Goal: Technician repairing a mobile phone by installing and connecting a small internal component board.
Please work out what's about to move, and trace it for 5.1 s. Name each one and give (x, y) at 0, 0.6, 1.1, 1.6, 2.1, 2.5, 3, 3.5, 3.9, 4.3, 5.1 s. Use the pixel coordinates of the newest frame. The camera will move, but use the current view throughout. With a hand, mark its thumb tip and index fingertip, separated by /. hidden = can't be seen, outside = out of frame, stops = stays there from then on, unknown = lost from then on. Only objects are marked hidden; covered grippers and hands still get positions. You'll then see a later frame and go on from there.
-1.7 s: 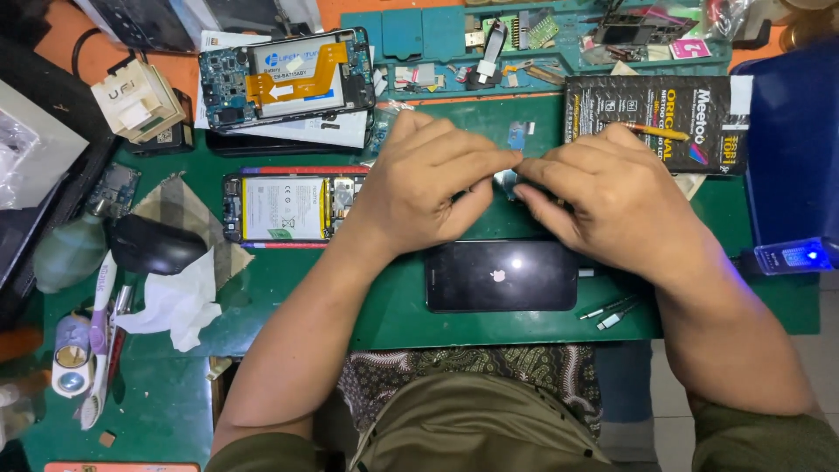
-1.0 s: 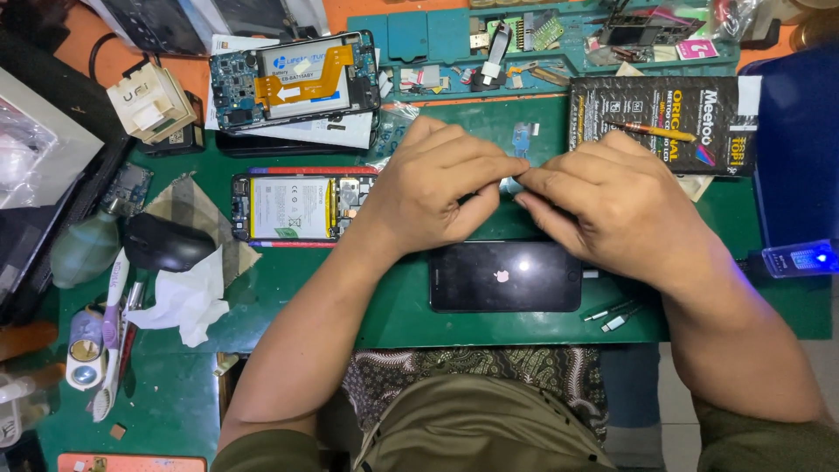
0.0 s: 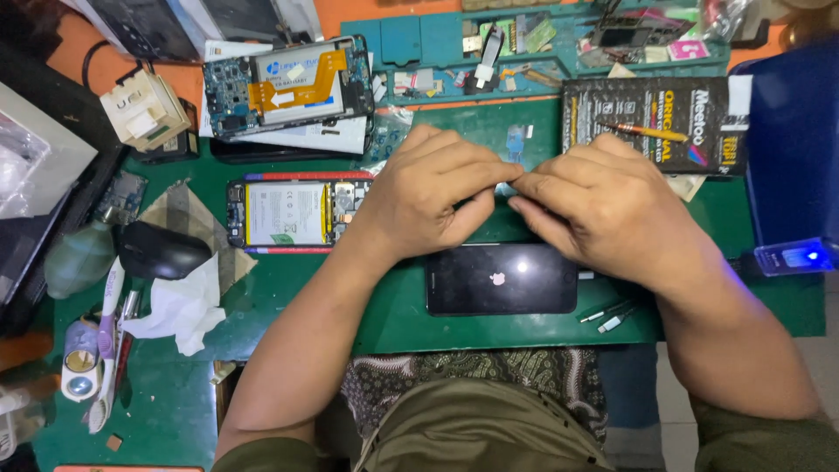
left hand: (493, 178)/(518, 174) (495, 178)/(521, 178) (542, 249)/(555, 172) (622, 366)/(601, 158) (612, 251)/(707, 241) (542, 307)/(588, 139) (507, 206)/(514, 130) (451, 238)/(531, 186) (459, 183)/(504, 164) (450, 161)/(470, 120) (459, 162)/(497, 139)
right hand: (513, 198)/(519, 186) (515, 200)/(516, 191) (537, 174)/(541, 115) (534, 261)/(602, 99) (555, 202)/(537, 128) (534, 242)/(578, 75) (424, 308)/(457, 240) (528, 308)/(503, 247) (564, 199)/(541, 219) (578, 166)/(553, 123) (582, 170)/(591, 104)

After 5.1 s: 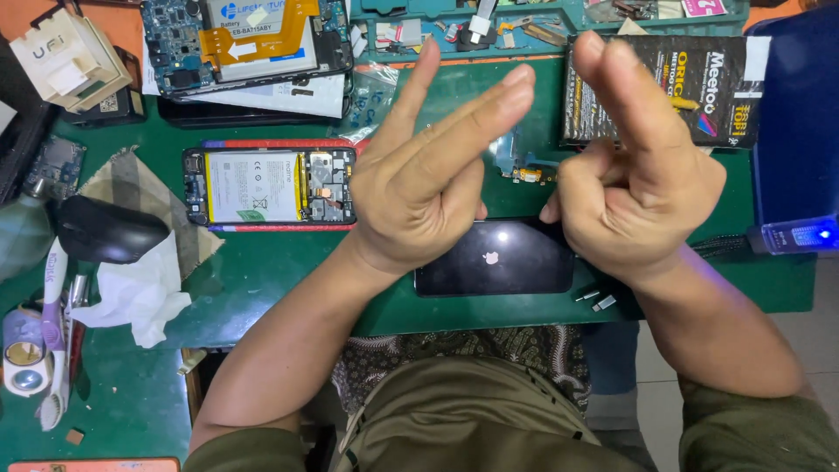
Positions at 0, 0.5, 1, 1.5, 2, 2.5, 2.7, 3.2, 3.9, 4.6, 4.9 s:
left hand: (461, 128)/(513, 100) (502, 260)/(468, 233) (566, 266)/(557, 190) (567, 272)/(563, 235) (581, 282)/(609, 194) (548, 221)/(563, 99) (549, 217)/(574, 126) (548, 215)/(572, 130) stops
right hand: (599, 139)/(623, 58) (572, 181)/(591, 189) (713, 281)/(565, 249) (777, 294)/(570, 276) (724, 351)/(536, 324) (560, 194)/(540, 152) (561, 191)/(537, 163) (564, 192)/(534, 165) stops

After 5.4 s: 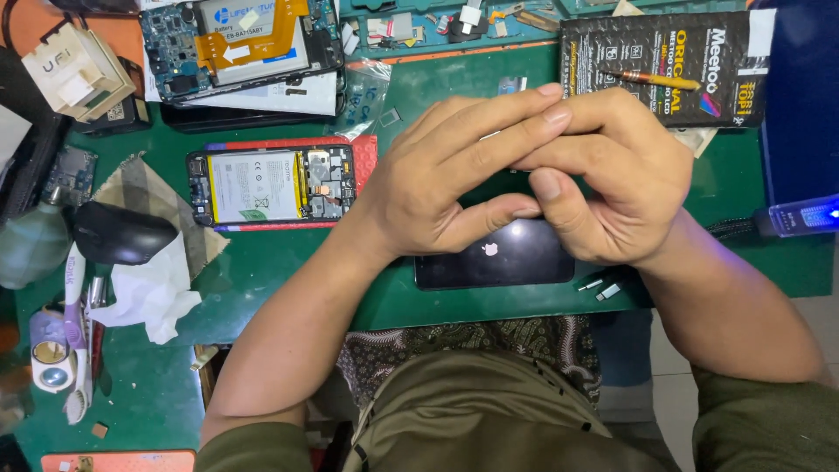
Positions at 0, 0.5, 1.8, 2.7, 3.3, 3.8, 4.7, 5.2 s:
left hand: (535, 202)/(556, 120) (535, 202)/(555, 120) (535, 199)/(554, 119) (535, 202)/(555, 120) (536, 201)/(557, 120) (537, 199)/(553, 118) (531, 191)/(552, 114) (484, 145)/(491, 137)
right hand: (548, 174)/(522, 157) (548, 174)/(521, 157) (548, 173)/(521, 157) (548, 173)/(521, 157) (547, 174)/(521, 158) (547, 171)/(520, 155) (541, 160)/(520, 152) (510, 149)/(535, 149)

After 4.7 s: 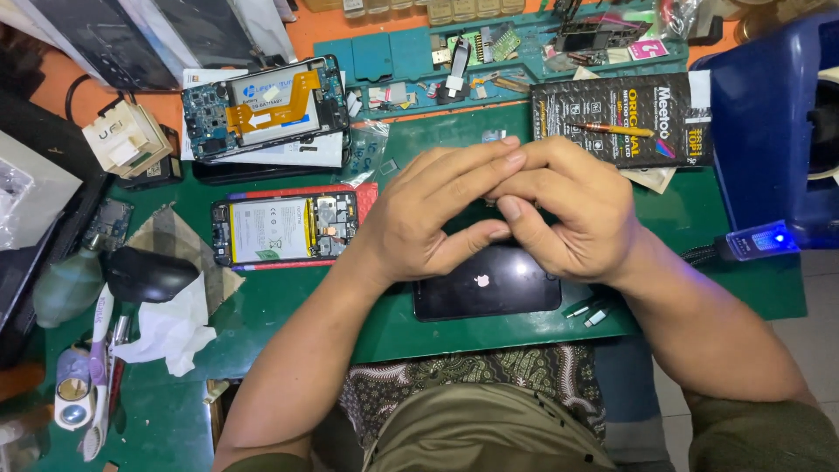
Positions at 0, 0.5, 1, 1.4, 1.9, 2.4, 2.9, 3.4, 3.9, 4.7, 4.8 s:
left hand: (505, 226)/(515, 163) (466, 189)/(471, 182) (477, 222)/(483, 215) (478, 221)/(485, 215) (478, 224)/(487, 217) (477, 225)/(487, 219) (480, 225)/(489, 221) (480, 210)/(485, 207) (462, 180)/(466, 169) (433, 172)/(430, 168) (433, 172)/(431, 167)
right hand: (508, 200)/(492, 194) (489, 192)/(510, 191) (486, 278)/(501, 240) (490, 277)/(500, 243) (489, 270)/(507, 242) (490, 270)/(509, 244) (495, 265)/(511, 247) (521, 226)/(524, 225) (522, 211)/(523, 192) (514, 195)/(519, 185) (511, 195)/(517, 183)

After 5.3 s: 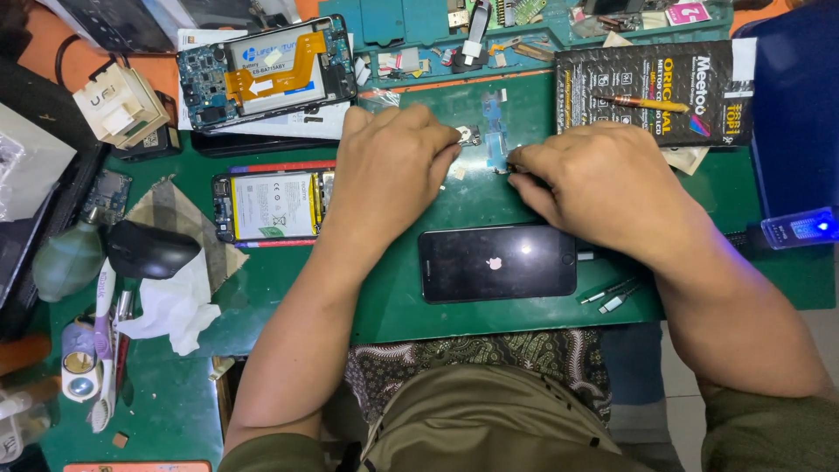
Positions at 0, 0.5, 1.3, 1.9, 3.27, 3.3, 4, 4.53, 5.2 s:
left hand: (458, 150)/(455, 145) (494, 182)/(495, 171) (495, 184)/(495, 173) (497, 185)/(494, 175) (496, 187)/(494, 178) (496, 188)/(495, 178) (494, 189)/(493, 179) (463, 157)/(464, 120) (447, 141)/(455, 127)
right hand: (518, 179)/(526, 168) (510, 189)/(516, 174) (510, 190)/(515, 178) (509, 193)/(518, 180) (509, 196)/(518, 183) (509, 196)/(518, 183) (508, 197)/(518, 182) (521, 187)/(522, 156) (522, 190)/(528, 160)

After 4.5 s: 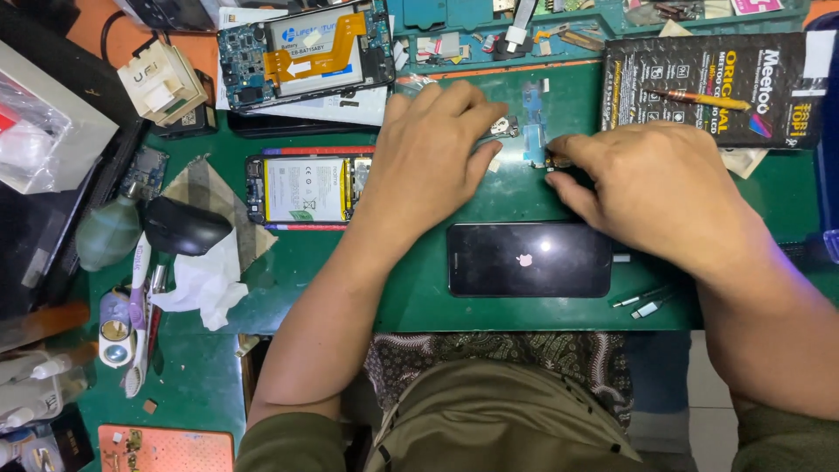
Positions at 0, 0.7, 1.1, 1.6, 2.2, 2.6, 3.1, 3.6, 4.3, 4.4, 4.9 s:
tiny silver metal plate: hidden (494, 165) (494, 165) (507, 159) (525, 151) (530, 163) (531, 161) (532, 151) (535, 134) (521, 119) (534, 150)
left hand: (499, 148)/(502, 109) (482, 130)/(491, 116) (482, 136)/(488, 128) (498, 165)/(487, 164) (527, 166)/(526, 142) (523, 174)/(521, 167) (516, 163)/(525, 153) (518, 164)/(524, 167) (519, 136)/(525, 142) (503, 126)/(511, 130) (516, 144)/(537, 140)
right hand: (558, 181)/(560, 150) (558, 185)/(565, 154) (556, 185)/(562, 157) (549, 188)/(553, 164) (542, 177)/(545, 151) (540, 176)/(549, 156) (542, 176)/(538, 149) (537, 163)/(553, 158) (543, 145)/(549, 135) (544, 141)/(550, 127) (538, 152)/(546, 139)

